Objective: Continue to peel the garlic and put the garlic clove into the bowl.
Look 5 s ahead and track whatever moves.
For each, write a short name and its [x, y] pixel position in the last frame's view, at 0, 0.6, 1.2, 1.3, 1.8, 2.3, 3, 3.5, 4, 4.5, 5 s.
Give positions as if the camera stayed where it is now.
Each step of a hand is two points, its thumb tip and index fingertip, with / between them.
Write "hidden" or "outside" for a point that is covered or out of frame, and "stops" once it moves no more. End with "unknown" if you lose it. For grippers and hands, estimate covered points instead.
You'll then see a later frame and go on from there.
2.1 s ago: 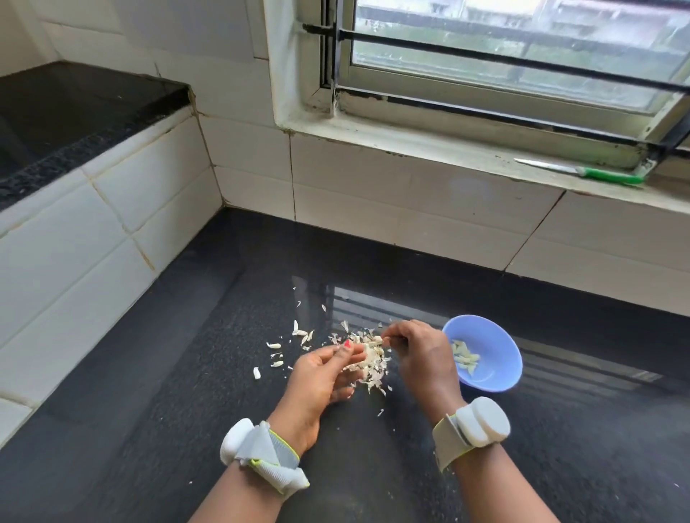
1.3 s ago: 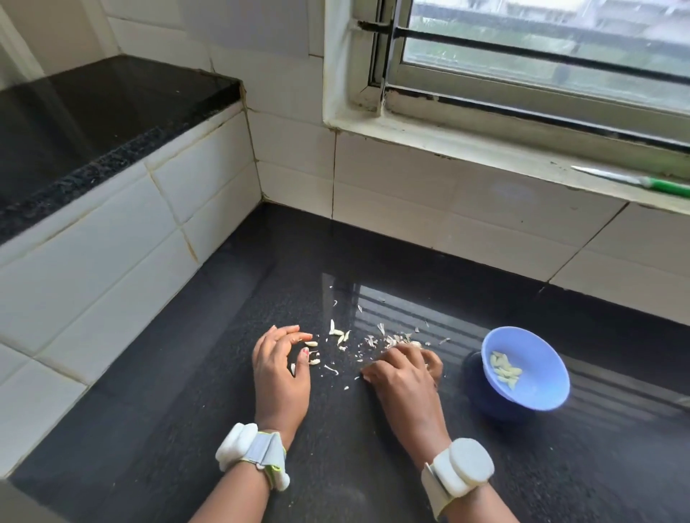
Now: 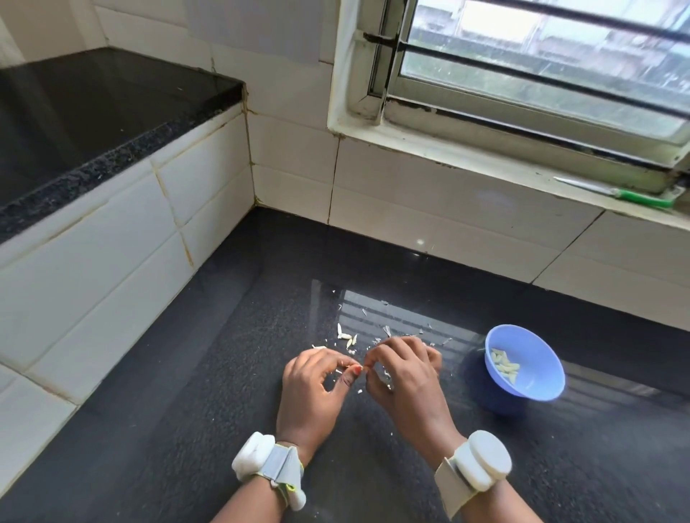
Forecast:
small garlic clove: [362, 368] [352, 365] [353, 362] [356, 363] [350, 365] [357, 360] [364, 352] [507, 347] hidden hidden hidden
left hand: [358, 364]/[354, 364] [352, 365]/[350, 365] [349, 362]/[351, 363] [350, 363]/[352, 364] [347, 366]/[350, 366] [334, 353]/[343, 370] [336, 361]/[344, 357] [336, 352]/[337, 361] [331, 349]/[335, 360] [302, 351]/[308, 334] [323, 340]/[324, 331]
right hand: [363, 370]/[366, 365] [352, 359]/[356, 366] [355, 366]/[354, 359] [352, 367]/[354, 360] [352, 369]/[352, 366] [356, 358]/[355, 368] [366, 356]/[362, 351] [513, 348]/[504, 339] [429, 328]/[425, 323] [344, 320]/[329, 316] [348, 334]/[341, 322]

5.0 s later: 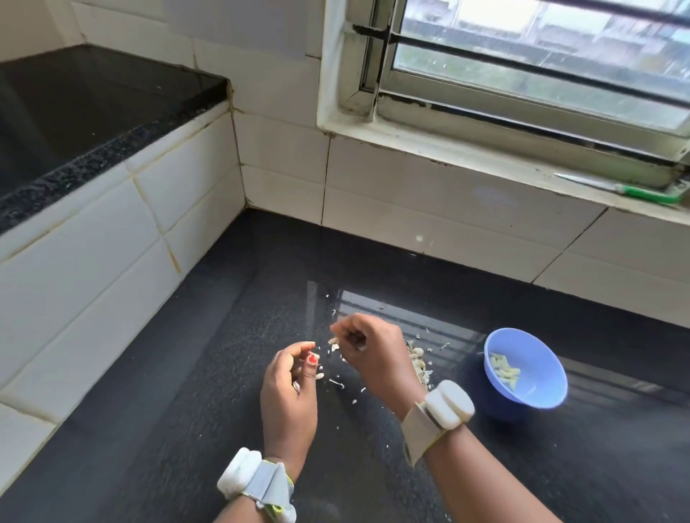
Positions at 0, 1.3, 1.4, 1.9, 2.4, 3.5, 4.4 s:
slender garlic clove: [333, 341] [385, 350] [385, 352] [391, 363] [391, 350] [402, 350] [398, 359]
left hand: [315, 351]/[316, 342] [382, 356]/[387, 349] [382, 359]/[389, 352] [389, 364]/[393, 357] [387, 347]/[394, 353] [406, 349]/[410, 351] [397, 364]/[398, 366]
right hand: [342, 344]/[333, 331] [390, 354]/[387, 351] [391, 358]/[386, 356] [409, 345]/[400, 342] [392, 362]/[394, 348] [402, 353]/[406, 347] [405, 361]/[399, 356]

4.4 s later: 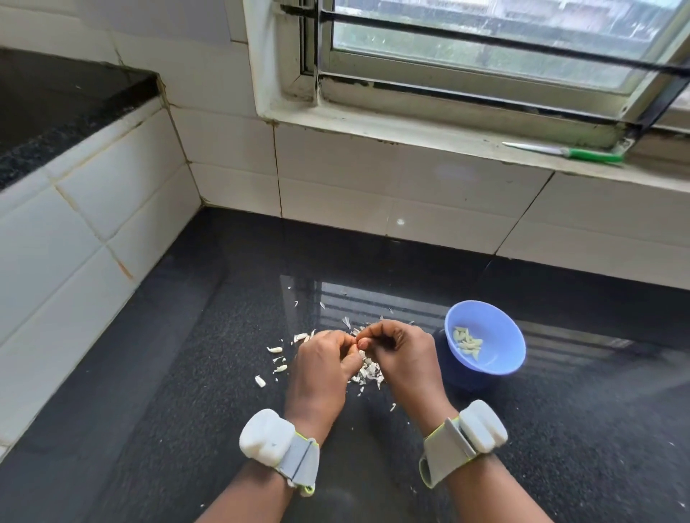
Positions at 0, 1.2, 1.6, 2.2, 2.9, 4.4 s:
slender garlic clove: [357, 343] [357, 327] [359, 331] [354, 335] [358, 336] [369, 329]
left hand: [355, 347]/[356, 349] [355, 327]/[359, 329] [355, 329]/[362, 334] [354, 340]/[359, 348] [359, 338]/[358, 342] [361, 326]/[365, 331]
right hand: [365, 344]/[356, 339] [359, 335]/[356, 323] [364, 335]/[361, 323] [365, 342]/[358, 333] [360, 344]/[357, 333] [373, 331]/[365, 333]

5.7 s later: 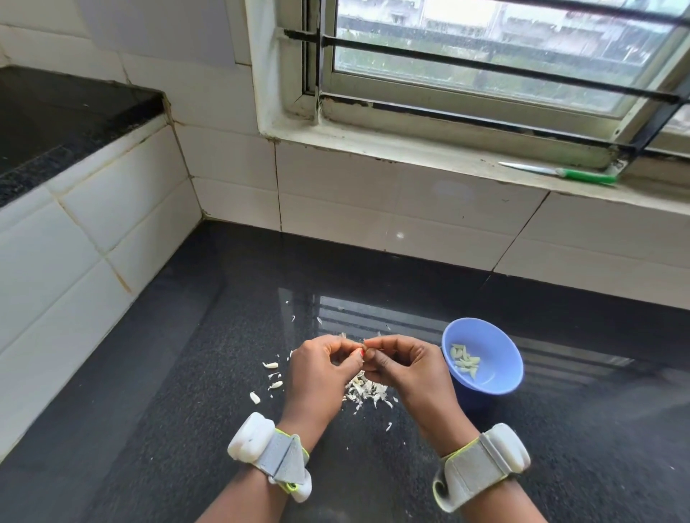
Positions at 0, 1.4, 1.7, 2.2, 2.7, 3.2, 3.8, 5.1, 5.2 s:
left hand: [363, 353]/[367, 354] [362, 351]/[365, 350] [361, 351]/[364, 353] [362, 350]/[361, 354] [359, 334]/[355, 345] [363, 349]/[367, 349] [362, 351]/[362, 355] [370, 348]/[369, 348] [365, 348]/[366, 350]
right hand: [365, 356]/[362, 347] [367, 350]/[380, 332] [364, 352]/[362, 342] [365, 358]/[365, 345] [367, 358]/[368, 340] [362, 359]/[369, 338] [365, 356]/[363, 339] [365, 351]/[375, 342] [364, 352]/[373, 344]

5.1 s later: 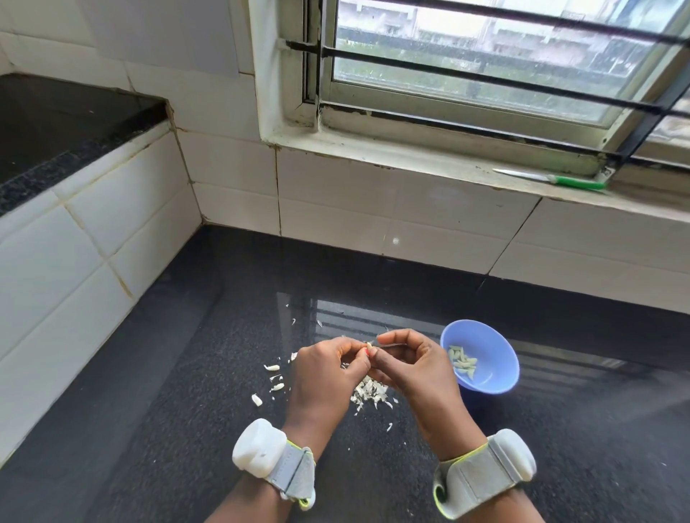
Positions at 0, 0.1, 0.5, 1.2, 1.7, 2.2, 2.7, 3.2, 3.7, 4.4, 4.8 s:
slender garlic clove: [370, 346] [369, 346] [371, 349] [369, 344] [365, 346] [377, 343] [380, 335] [381, 339] [372, 340] stops
left hand: [371, 349]/[370, 349] [366, 349]/[367, 351] [352, 340]/[355, 346] [367, 346]/[370, 347] [364, 348]/[365, 353] [356, 338]/[361, 347] [363, 337]/[357, 336] [358, 341]/[360, 333] [368, 339]/[368, 337] [369, 344]/[371, 346] [369, 342]/[371, 344]
right hand: [366, 352]/[376, 343] [365, 353]/[373, 345] [372, 353]/[373, 347] [370, 349]/[369, 341] [369, 351]/[367, 346] [374, 356]/[364, 336] [375, 349]/[368, 334] [383, 340]/[374, 328] [379, 347]/[371, 335] [374, 347]/[387, 330] [379, 342]/[375, 332]

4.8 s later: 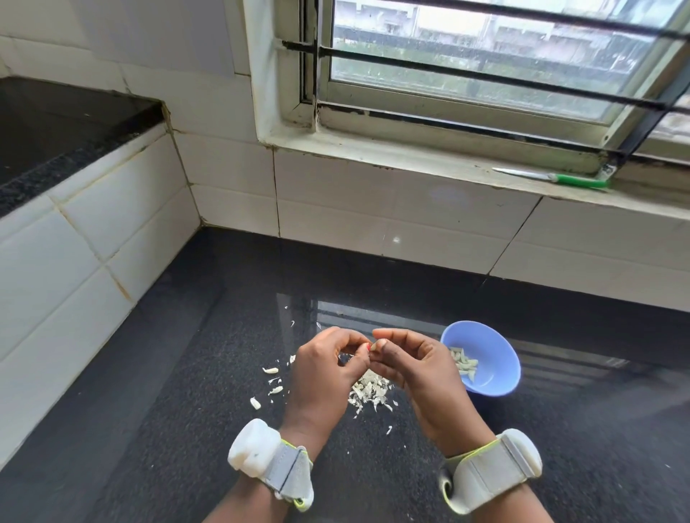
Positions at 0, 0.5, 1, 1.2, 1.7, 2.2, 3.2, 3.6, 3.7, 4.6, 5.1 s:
right hand: [378, 344]/[374, 334] [369, 350]/[368, 340] [377, 349]/[372, 340] [376, 349]/[373, 339] [367, 352]/[365, 341] [374, 349]/[368, 338] [376, 346]/[392, 329] [367, 348]/[384, 328] [368, 346]/[386, 329] [375, 342]/[392, 321] [376, 336]/[390, 319]

